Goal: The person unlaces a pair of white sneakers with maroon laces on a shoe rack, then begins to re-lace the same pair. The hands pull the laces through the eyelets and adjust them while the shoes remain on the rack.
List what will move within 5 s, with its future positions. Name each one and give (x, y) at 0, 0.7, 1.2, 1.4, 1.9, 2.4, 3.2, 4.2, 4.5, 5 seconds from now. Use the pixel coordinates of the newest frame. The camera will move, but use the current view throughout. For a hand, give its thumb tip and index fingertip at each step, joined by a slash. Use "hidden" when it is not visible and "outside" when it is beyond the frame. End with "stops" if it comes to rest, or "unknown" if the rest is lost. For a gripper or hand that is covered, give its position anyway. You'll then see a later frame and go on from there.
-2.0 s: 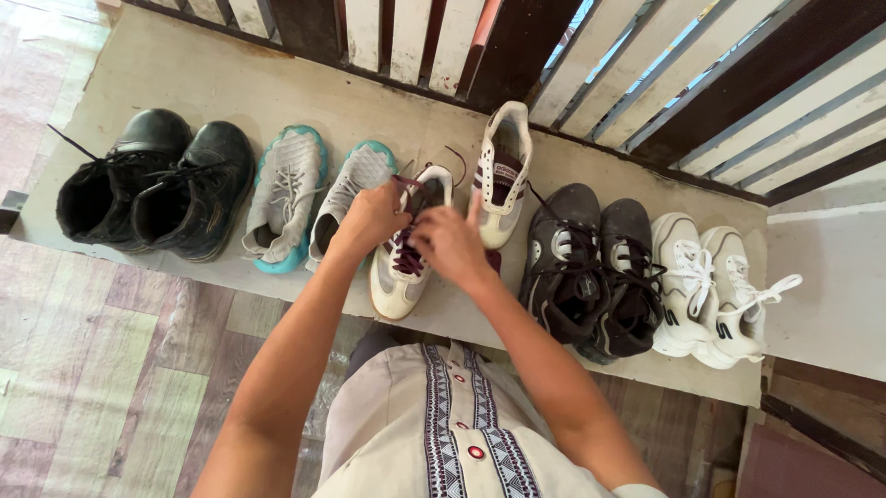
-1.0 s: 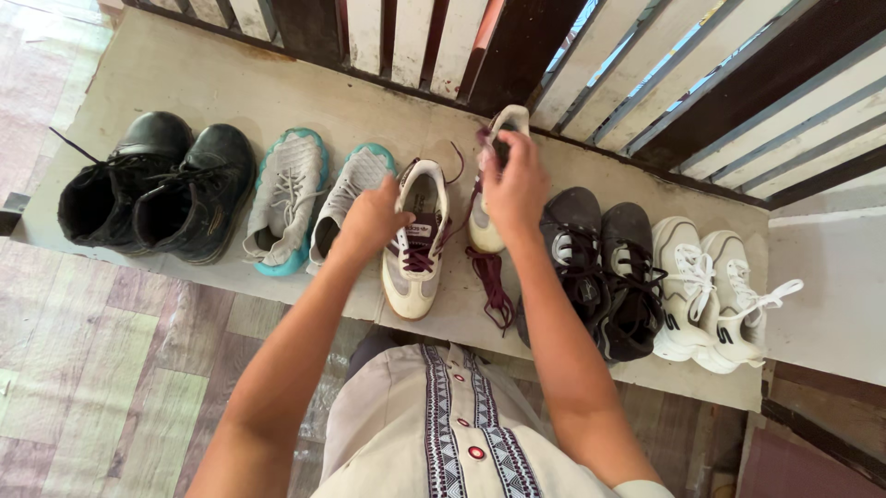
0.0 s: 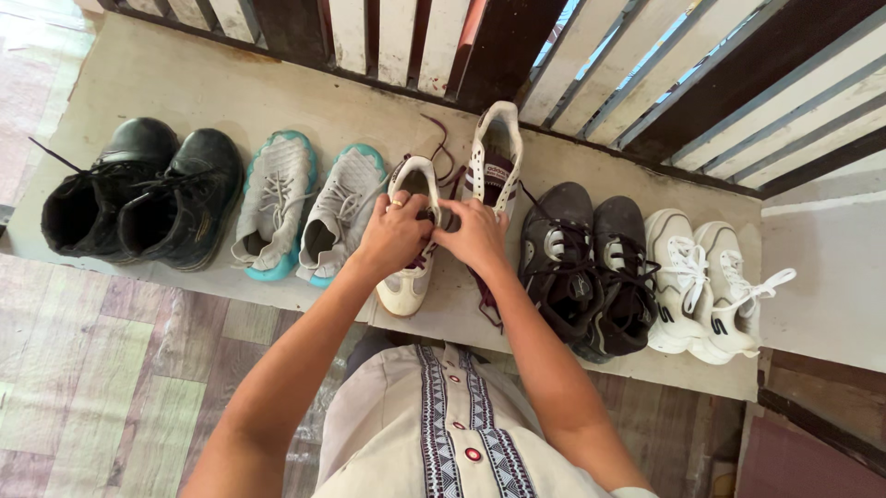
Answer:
maroon shoelace: (419, 255) (421, 250) (422, 249) (420, 247) (425, 258) (403, 247) (412, 260) (443, 243) (454, 229) (413, 247)
left hand: (425, 237)/(425, 230) (410, 225)/(406, 213) (417, 234)/(419, 229) (412, 219)/(412, 213) (429, 241)/(432, 232) (404, 206)/(399, 196) (408, 225)/(412, 211) (407, 226)/(411, 215) (409, 225)/(412, 213) (405, 218)/(407, 207)
right hand: (434, 235)/(441, 202) (430, 231)/(445, 213) (433, 232)/(447, 232) (435, 234)/(448, 231) (442, 235)/(452, 228) (415, 251)/(418, 240) (417, 256)/(414, 244) (525, 167)/(526, 167) (579, 170)/(575, 164) (422, 243)/(418, 237)

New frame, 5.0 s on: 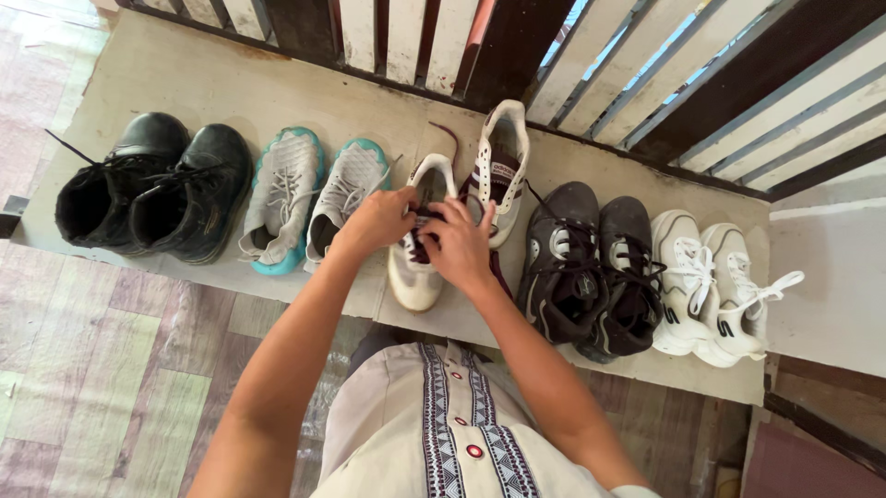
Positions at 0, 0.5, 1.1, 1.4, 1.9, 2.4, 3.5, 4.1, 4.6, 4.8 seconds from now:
maroon shoelace: (419, 246) (439, 255) (442, 253) (444, 247) (439, 248) (413, 234) (393, 205) (354, 167) (348, 159) (411, 241)
left hand: (412, 217)/(414, 206) (434, 242)/(429, 240) (429, 248)/(427, 242) (433, 246)/(431, 236) (430, 249)/(427, 243) (391, 222)/(386, 209) (356, 179)/(352, 175) (416, 247)/(418, 245) (414, 204)/(397, 189) (402, 205)/(396, 192)
right hand: (428, 242)/(424, 236) (446, 238)/(462, 208) (451, 236)/(465, 210) (450, 235)/(463, 209) (444, 232)/(456, 206) (443, 233)/(459, 218) (445, 234)/(459, 218) (441, 230)/(456, 216) (407, 257)/(418, 246) (415, 238)/(420, 234)

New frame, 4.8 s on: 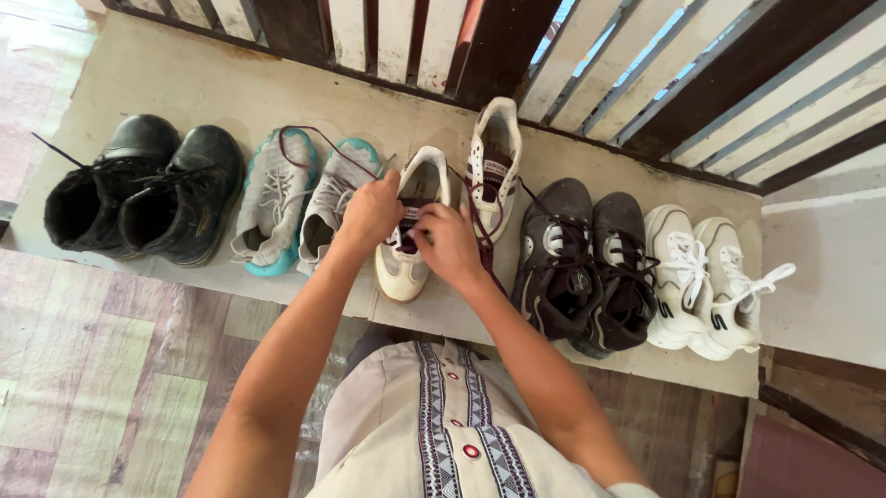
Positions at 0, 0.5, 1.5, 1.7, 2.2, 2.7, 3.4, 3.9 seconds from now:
white sneaker with maroon stripes: (413, 224) (419, 226) (424, 222) (424, 234) stops
maroon shoelace: (406, 238) (414, 239) (462, 223) (468, 237) (485, 225) (480, 239) (476, 254) (442, 256)
left hand: (396, 202)/(390, 189) (403, 205)/(399, 190) (401, 213)/(398, 195) (412, 214)/(403, 198) (417, 212)/(402, 197) (406, 216)/(401, 198) (408, 214)/(402, 198) (423, 258)/(419, 250)
right hand: (410, 235)/(414, 230) (425, 221)/(428, 212) (504, 214)/(494, 195) (522, 214)/(514, 210) (423, 260)/(420, 253) (533, 179)/(539, 176) (460, 198)/(462, 194) (432, 276)/(436, 235)

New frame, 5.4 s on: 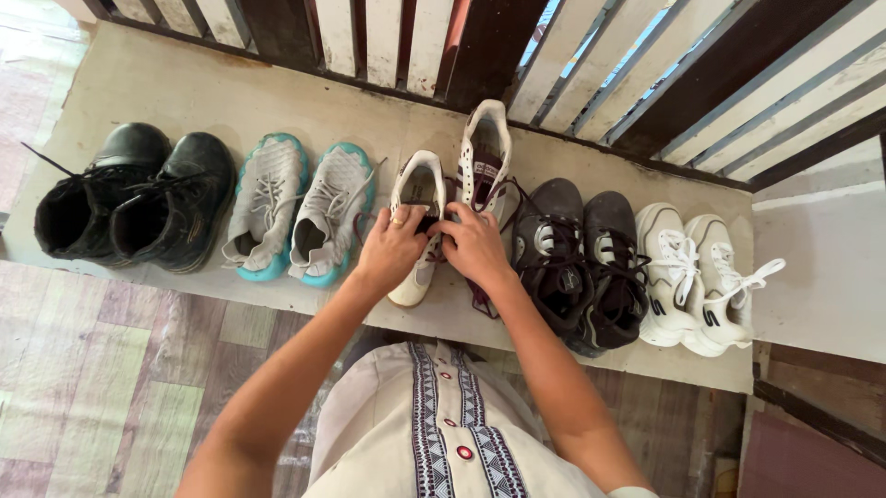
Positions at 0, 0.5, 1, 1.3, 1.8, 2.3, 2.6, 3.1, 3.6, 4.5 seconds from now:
maroon shoelace: (431, 249) (384, 220) (357, 226) (346, 226) (328, 188) (334, 164) (342, 221) (363, 202) (349, 169) (350, 184)
left hand: (421, 245)/(421, 236) (367, 206)/(368, 197) (331, 189)/(333, 185) (323, 188)/(310, 170) (411, 254)/(410, 252) (264, 93)/(274, 96) (404, 247)/(403, 221) (406, 233)/(414, 229) (304, 100)/(291, 111) (421, 234)/(416, 228)
right hand: (448, 240)/(434, 232) (452, 239)/(433, 232) (456, 236)/(438, 235) (457, 235)/(436, 228) (407, 290)/(444, 213) (407, 291)/(441, 206) stops

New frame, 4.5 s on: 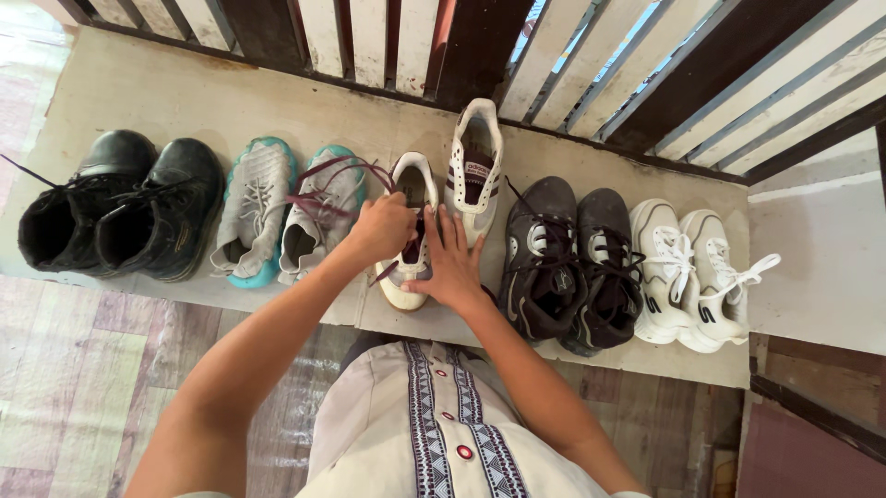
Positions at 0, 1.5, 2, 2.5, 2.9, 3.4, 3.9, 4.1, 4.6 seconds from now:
white sneaker with maroon stripes: (410, 231) (405, 225) (403, 223) (403, 223) (403, 223) (417, 166) (409, 161) stops
maroon shoelace: (339, 187) (309, 182) (354, 203) (413, 208) (360, 224) (369, 274) (375, 281) (365, 284) (367, 286)
gray and teal sneaker: (255, 212) (255, 212) (255, 212) (255, 212) (255, 212) (255, 212) (255, 212) (255, 212) (223, 196)
gray and teal sneaker: (321, 213) (321, 213) (321, 213) (321, 213) (321, 213) (321, 213) (321, 213) (321, 213) (287, 212)
left hand: (413, 236)/(407, 229) (393, 182)/(380, 174) (251, 131)/(282, 133) (410, 240)/(407, 205) (328, 191)/(342, 205) (369, 210)/(376, 217) (414, 249)/(402, 235) (422, 262)/(406, 254) (307, 242)/(265, 238)
right hand: (403, 293)/(431, 207) (409, 224)/(425, 187) (386, 221)/(388, 226) (464, 148)/(438, 169) (409, 271)/(401, 264) (392, 246)/(389, 210) (424, 246)/(424, 217) (423, 257)/(423, 232) (350, 239)/(339, 220)

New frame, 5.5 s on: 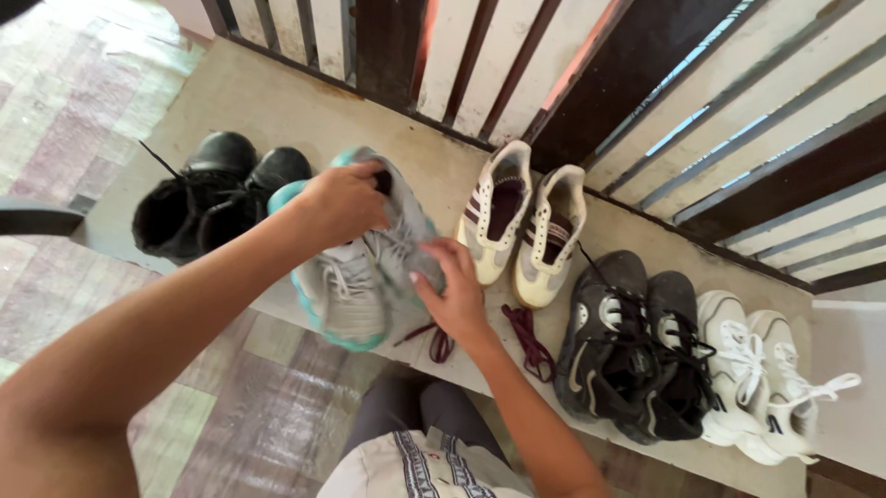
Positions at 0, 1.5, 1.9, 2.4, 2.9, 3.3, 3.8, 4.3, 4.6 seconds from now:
gray and teal sneaker: (399, 228) (413, 253) (415, 262) stops
gray and teal sneaker: (336, 277) (349, 234) (348, 240) stops
gray shoelace: (395, 245) (408, 248) (410, 248) (417, 255) (415, 250) (417, 252) (421, 247) (418, 245) (426, 256)
left hand: (360, 223)/(360, 231) (391, 243)/(377, 215) (388, 247)/(371, 208) (409, 247)/(418, 237) (402, 254)/(413, 236) (405, 255)/(414, 233) (411, 252)/(414, 239) (415, 238)/(406, 241) (408, 268)/(412, 247)
right hand: (416, 277)/(424, 249) (406, 257)/(415, 245) (424, 250)/(422, 238) (429, 250)/(435, 249) (429, 241)/(437, 240) (432, 244)/(432, 243) (436, 246)/(447, 228) (434, 266)/(425, 237) (415, 270)/(424, 252)

